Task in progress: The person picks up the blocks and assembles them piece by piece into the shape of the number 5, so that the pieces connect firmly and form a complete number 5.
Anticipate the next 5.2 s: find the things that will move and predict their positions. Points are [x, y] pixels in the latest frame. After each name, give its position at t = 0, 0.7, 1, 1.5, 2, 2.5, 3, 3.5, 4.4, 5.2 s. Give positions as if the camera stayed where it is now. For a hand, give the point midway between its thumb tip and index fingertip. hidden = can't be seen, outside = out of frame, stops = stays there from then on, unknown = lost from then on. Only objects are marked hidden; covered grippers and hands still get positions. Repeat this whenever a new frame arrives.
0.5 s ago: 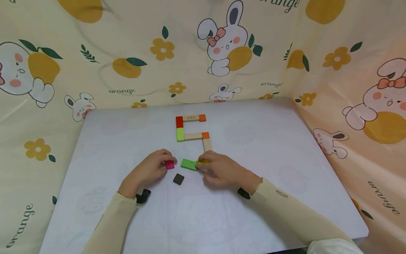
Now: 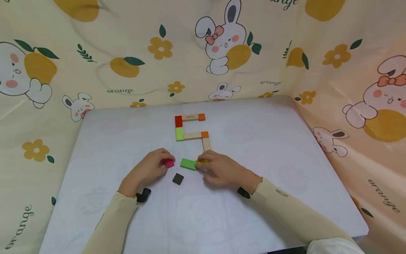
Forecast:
pink square block: [169, 163] [175, 158] [176, 158] [177, 159] [176, 160] stops
left hand: [174, 164] [182, 159] [182, 160] [183, 160] [183, 161] [183, 162] [183, 162] [183, 163] [180, 171] [185, 182]

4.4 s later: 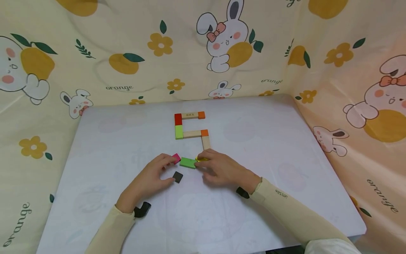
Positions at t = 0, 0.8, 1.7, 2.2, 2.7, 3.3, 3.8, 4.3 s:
dark brown square block: [178, 177] [176, 178] [167, 175] [159, 163] [161, 156] [167, 150] [170, 151] [171, 152]
left hand: [180, 170] [184, 181] [174, 178] [166, 166] [168, 158] [174, 149] [176, 151] [178, 151]

